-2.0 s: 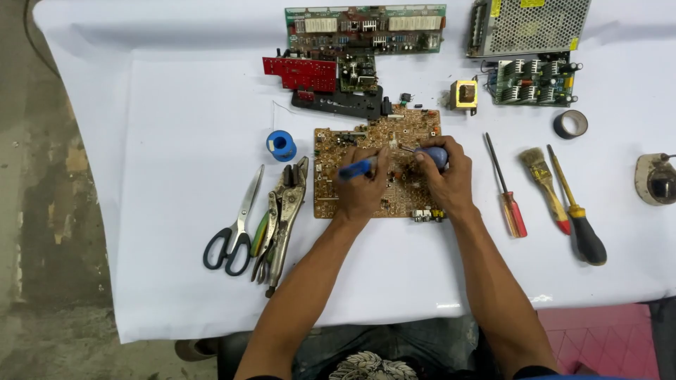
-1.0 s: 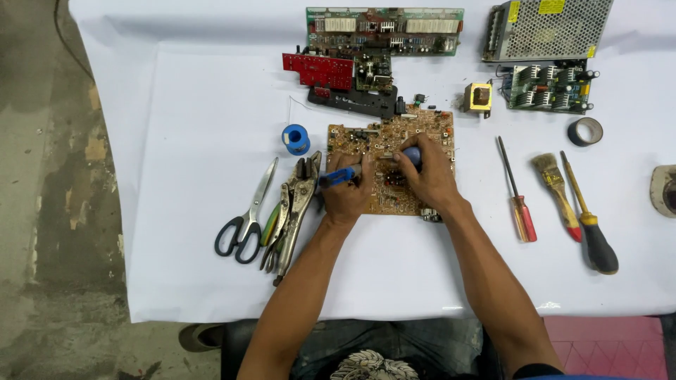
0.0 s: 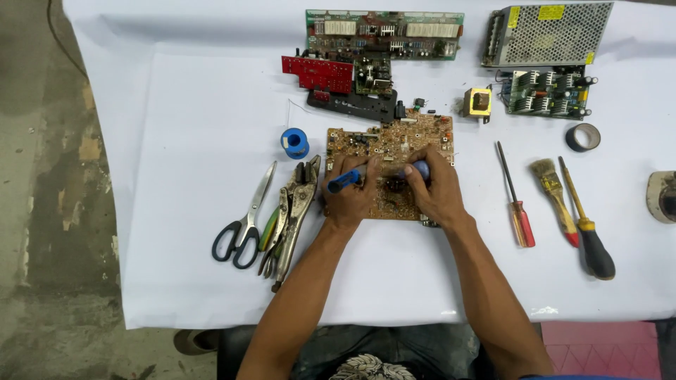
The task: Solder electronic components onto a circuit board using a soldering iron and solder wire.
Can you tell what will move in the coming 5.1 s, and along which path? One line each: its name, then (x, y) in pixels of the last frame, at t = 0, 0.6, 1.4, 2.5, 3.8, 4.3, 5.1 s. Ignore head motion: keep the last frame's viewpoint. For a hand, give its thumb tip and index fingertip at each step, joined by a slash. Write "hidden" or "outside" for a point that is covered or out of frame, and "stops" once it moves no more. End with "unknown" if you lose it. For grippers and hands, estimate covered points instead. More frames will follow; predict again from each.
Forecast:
blue-handled soldering iron: (415, 170) (416, 159) (412, 160) (419, 158) (419, 159) (424, 156) (427, 152)
left hand: (375, 157)/(369, 163) (386, 158)/(375, 156) (385, 159)/(376, 155) (387, 158)/(378, 159) stops
right hand: (406, 166)/(410, 161) (412, 161)/(418, 142) (408, 166)/(413, 144) (414, 161)/(420, 147) (414, 162)/(418, 149) (418, 157)/(423, 145) (423, 153)/(426, 142)

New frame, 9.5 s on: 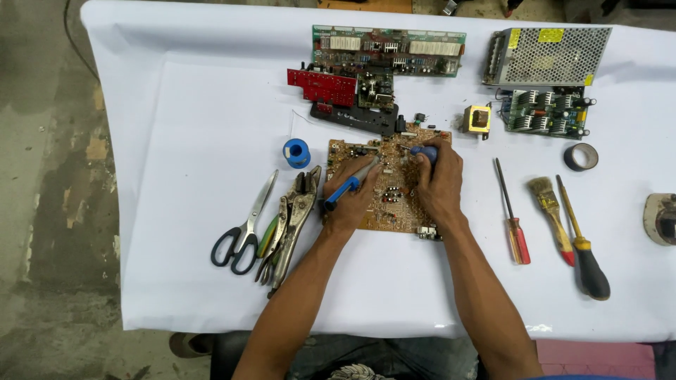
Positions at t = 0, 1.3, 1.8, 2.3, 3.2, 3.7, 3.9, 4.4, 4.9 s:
blue-handled soldering iron: (424, 152) (424, 153) (414, 163) (421, 161) (413, 157) (410, 156) (425, 152) (428, 152) (420, 154)
right hand: (418, 157)/(427, 145) (422, 155)/(425, 145) (413, 162)/(414, 156) (419, 158)/(420, 152) (406, 161)/(415, 149) (400, 161)/(408, 148) (415, 156)/(428, 145) (425, 152)/(431, 144) (417, 157)/(422, 147)

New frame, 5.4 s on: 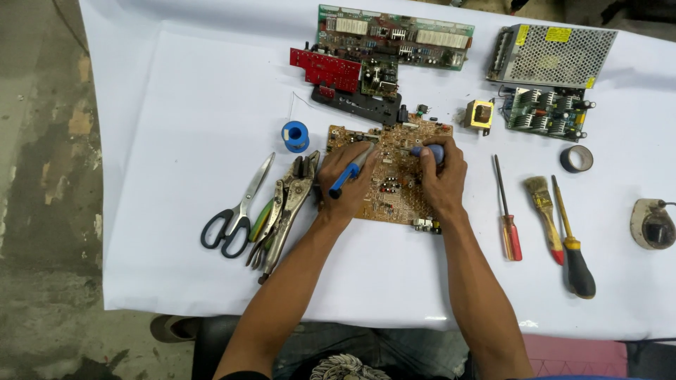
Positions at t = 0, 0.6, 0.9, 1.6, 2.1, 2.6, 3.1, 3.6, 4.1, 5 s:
blue and silver desoldering pump: (352, 170) (361, 133) (348, 140) (360, 138) (364, 141) (365, 142) (365, 145) (365, 141) (367, 145) (369, 146)
left hand: (378, 151)/(372, 147) (397, 138)/(385, 134) (389, 135)/(382, 135) (396, 139)/(383, 137) (397, 141)/(386, 139) (400, 138)/(393, 138) (400, 138)/(394, 136) (399, 140)/(390, 140) (401, 140)/(393, 136) (402, 142)/(395, 138)

